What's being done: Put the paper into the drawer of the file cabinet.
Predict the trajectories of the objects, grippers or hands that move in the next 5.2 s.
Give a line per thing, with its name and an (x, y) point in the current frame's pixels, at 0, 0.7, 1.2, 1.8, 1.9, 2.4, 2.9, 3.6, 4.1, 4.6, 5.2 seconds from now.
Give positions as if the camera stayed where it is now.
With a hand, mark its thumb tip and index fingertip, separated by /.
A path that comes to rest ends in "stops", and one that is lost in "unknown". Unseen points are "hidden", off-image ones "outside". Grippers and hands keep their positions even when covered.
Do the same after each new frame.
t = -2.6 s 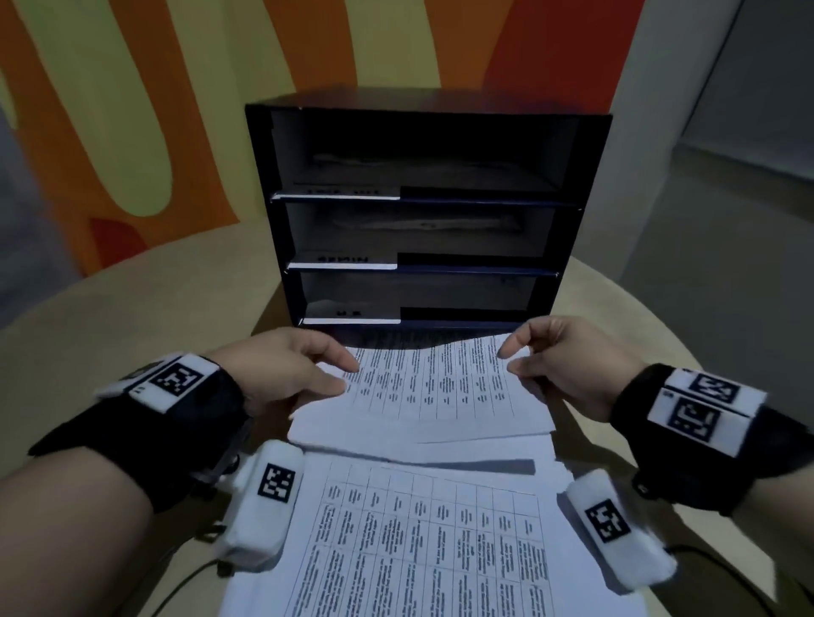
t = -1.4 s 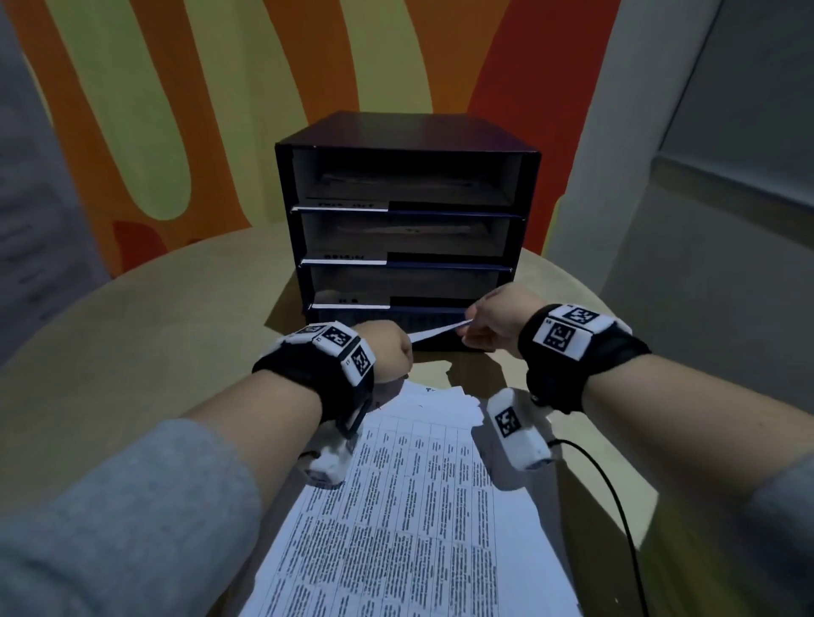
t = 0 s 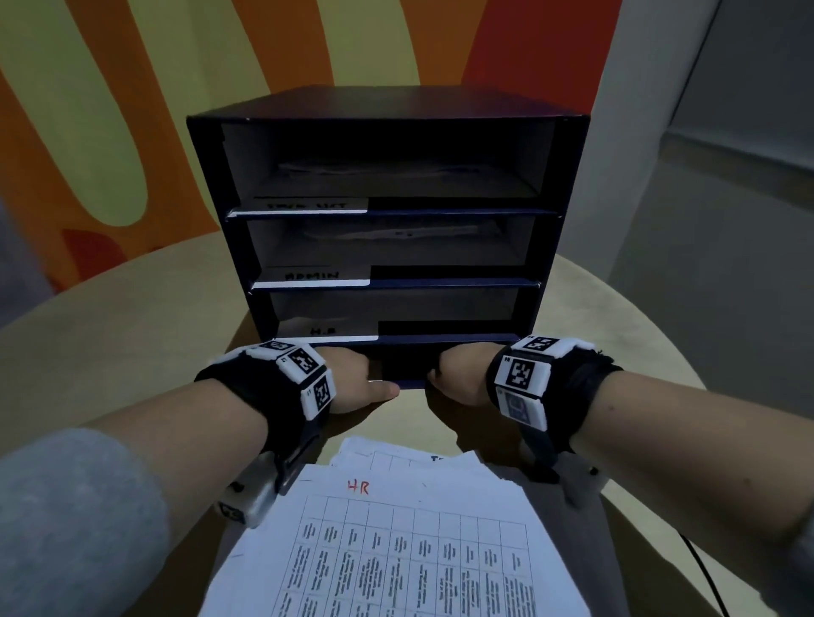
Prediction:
printed sheets marked HR in red: (404, 579) (404, 579) (404, 579) (396, 567) (396, 550) (411, 470) (413, 438) (421, 337) (411, 320) (393, 307) (393, 306)
left hand: (398, 382)/(355, 394) (356, 369)/(356, 356) (331, 577)/(318, 475) (305, 493)/(290, 492) (307, 478)/(287, 481) (295, 408)/(291, 408) (307, 400)/(308, 399) (373, 395)/(315, 313) (334, 386)/(357, 346) (389, 352)/(400, 308) (410, 362)/(407, 330)

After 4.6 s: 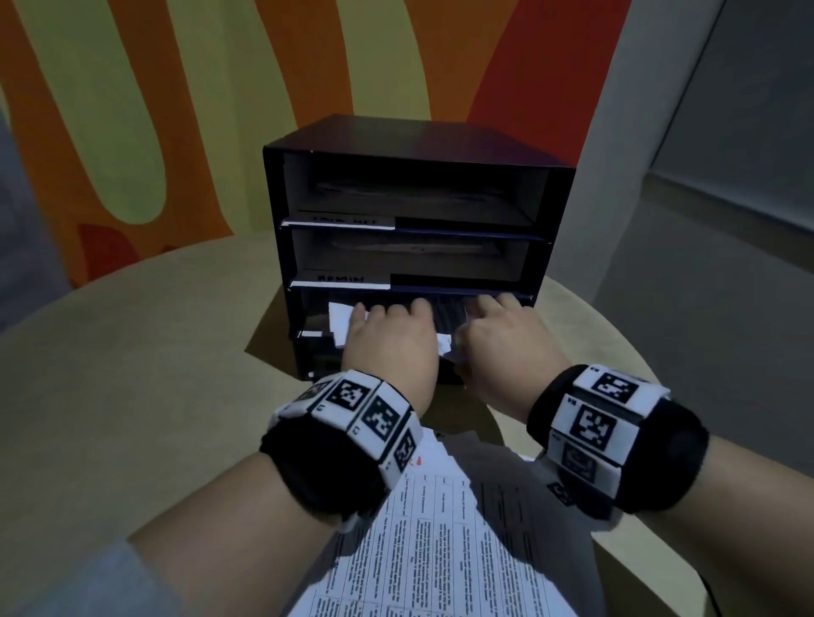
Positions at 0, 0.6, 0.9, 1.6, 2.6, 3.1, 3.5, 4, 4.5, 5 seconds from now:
printed sheets marked HR with a red scribble: (435, 572) (435, 572) (435, 572) (435, 572) (435, 572) (435, 572) (435, 572) outside (425, 605) (432, 451)
left hand: (404, 345)/(414, 310) (421, 355)/(417, 329) (414, 346)/(407, 327) (383, 319)/(366, 342) (402, 333)/(389, 333) (371, 523)/(362, 452) (375, 526)/(362, 452) (375, 519)/(360, 456) (373, 348)/(340, 360) (359, 307)/(347, 321)
right hand: (452, 352)/(455, 343) (466, 357)/(447, 330) (445, 333)/(449, 337) (445, 332)/(452, 344) (493, 347)/(492, 357) (453, 529)/(475, 468) (463, 539)/(482, 472) (468, 513)/(484, 464) (492, 373)/(516, 364) (506, 352)/(508, 327)

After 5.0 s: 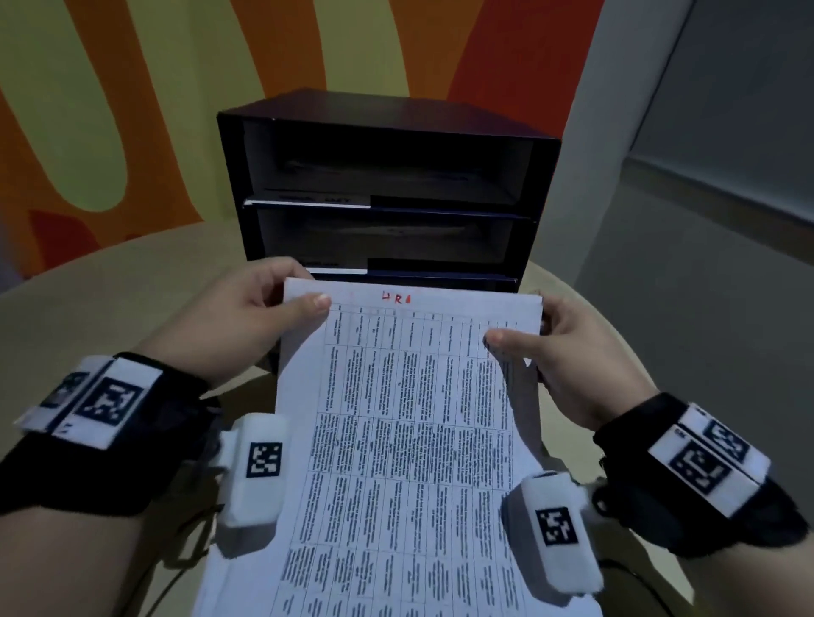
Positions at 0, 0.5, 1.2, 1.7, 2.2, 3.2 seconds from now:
printed sheets marked HR with a red scribble: (410, 452) (405, 421) (422, 289) (406, 306) (397, 414) (379, 322)
left hand: (331, 293)/(320, 309) (318, 263)/(309, 275) (342, 271)/(344, 242) (337, 324)/(338, 276) (323, 456)/(310, 403) (367, 376)/(394, 350)
right hand: (490, 338)/(492, 312) (483, 313)/(474, 286) (541, 253)/(543, 210) (508, 333)/(496, 315) (487, 470)/(474, 440) (445, 331)/(466, 322)

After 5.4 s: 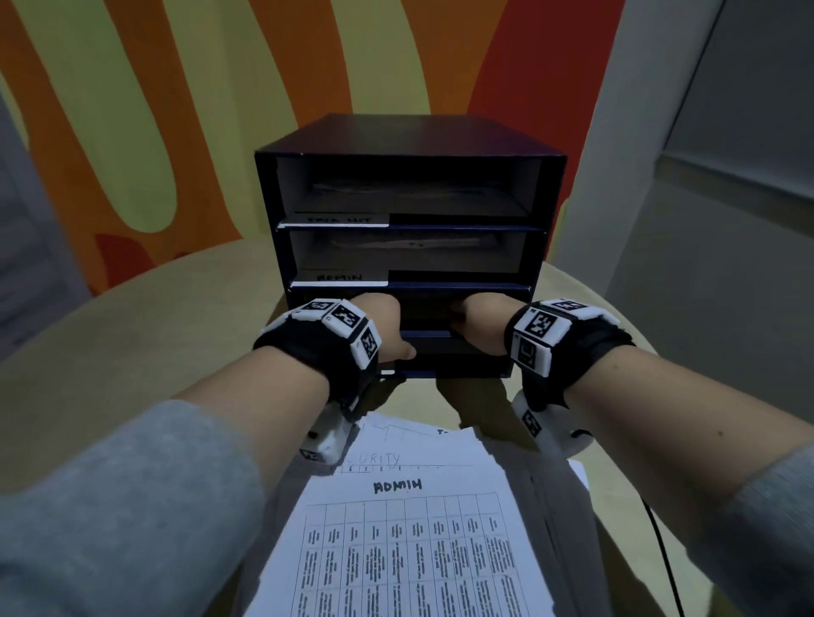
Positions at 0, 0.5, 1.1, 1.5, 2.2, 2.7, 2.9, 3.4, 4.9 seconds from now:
printed sheets marked ADMIN: (404, 572) (404, 572) (404, 572) (397, 567) (417, 391) (436, 335) (413, 316) (399, 276) hidden
left hand: (412, 347)/(385, 338) (365, 504)/(348, 464) unknown
right hand: (455, 320)/(458, 322) (461, 435)/(465, 431) unknown

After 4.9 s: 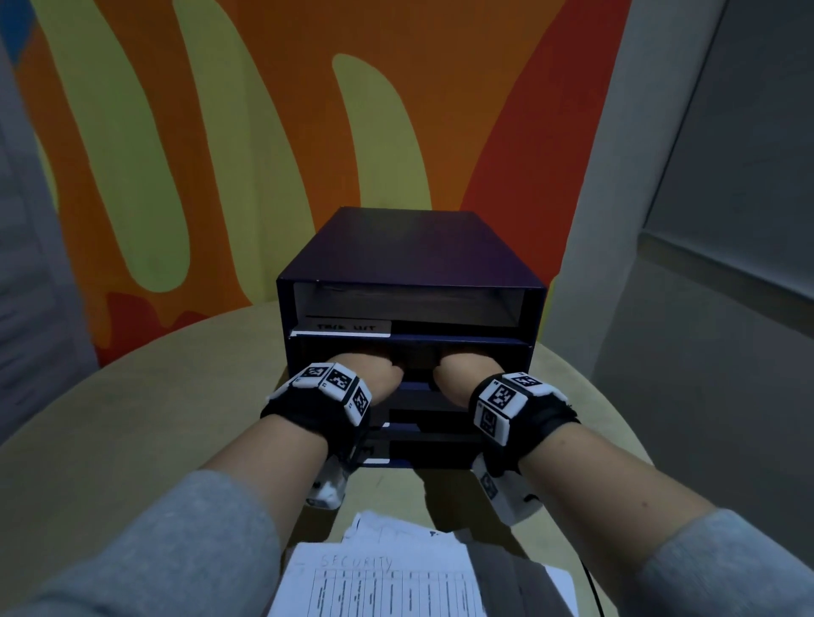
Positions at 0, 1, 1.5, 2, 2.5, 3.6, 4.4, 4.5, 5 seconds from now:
printed sheets marked SECURITY: (401, 593) (401, 593) outside outside (402, 587) (408, 490) (418, 453) (415, 449) hidden
left hand: (395, 352)/(379, 377) (354, 568)/(344, 509) (327, 562)/(320, 552) (311, 477)/(307, 490) (318, 489)/(296, 473) (342, 466)/(346, 448) (355, 470)/(371, 467) (355, 465)/(365, 476) (364, 470)/(360, 479)
right hand: (443, 372)/(449, 390) (496, 531)/(502, 541) outside/(506, 541) (487, 533)/(471, 521) (490, 539)/(504, 520) (469, 498)/(481, 488) (457, 470)/(466, 483) (447, 464)/(441, 477) (414, 472)/(429, 462)

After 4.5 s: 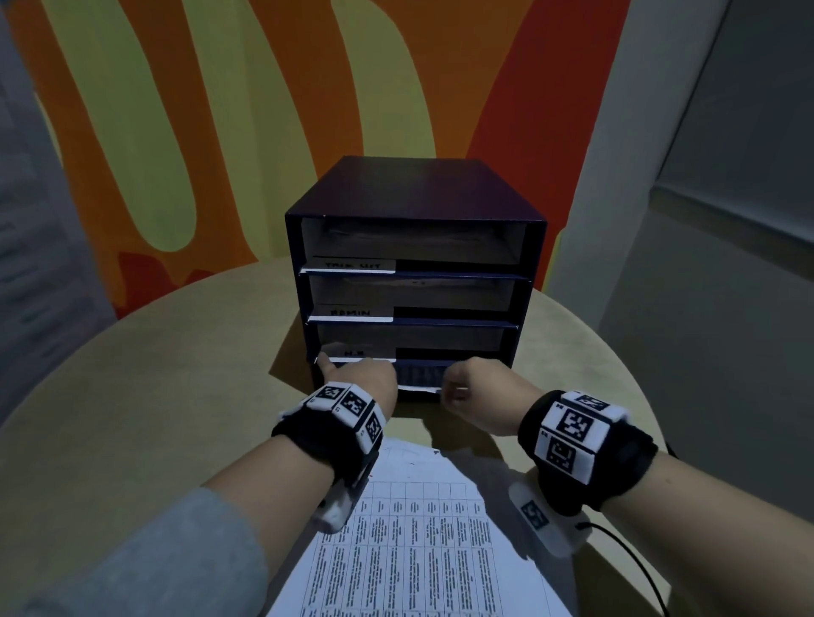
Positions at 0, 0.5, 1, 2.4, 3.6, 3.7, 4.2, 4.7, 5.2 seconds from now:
printed sheets marked HR in red: (413, 566) (413, 566) (413, 566) (413, 566) (389, 565) (396, 557) (411, 524) (417, 469) (413, 402)
left hand: (364, 396)/(374, 407) (373, 402)/(370, 411) (390, 396)/(362, 404) (359, 454)/(344, 449) (331, 428)/(331, 432) (327, 425)/(334, 425) (315, 411)/(316, 415) (317, 391)/(333, 385) (312, 368)/(327, 337)
right hand: (450, 392)/(444, 404) (419, 404)/(433, 397) (417, 389)/(438, 394) (476, 460)/(498, 462) (472, 488)/(494, 459) (481, 463)/(499, 445) (509, 413)/(513, 419) (534, 361)/(522, 339) (499, 404)/(494, 354)

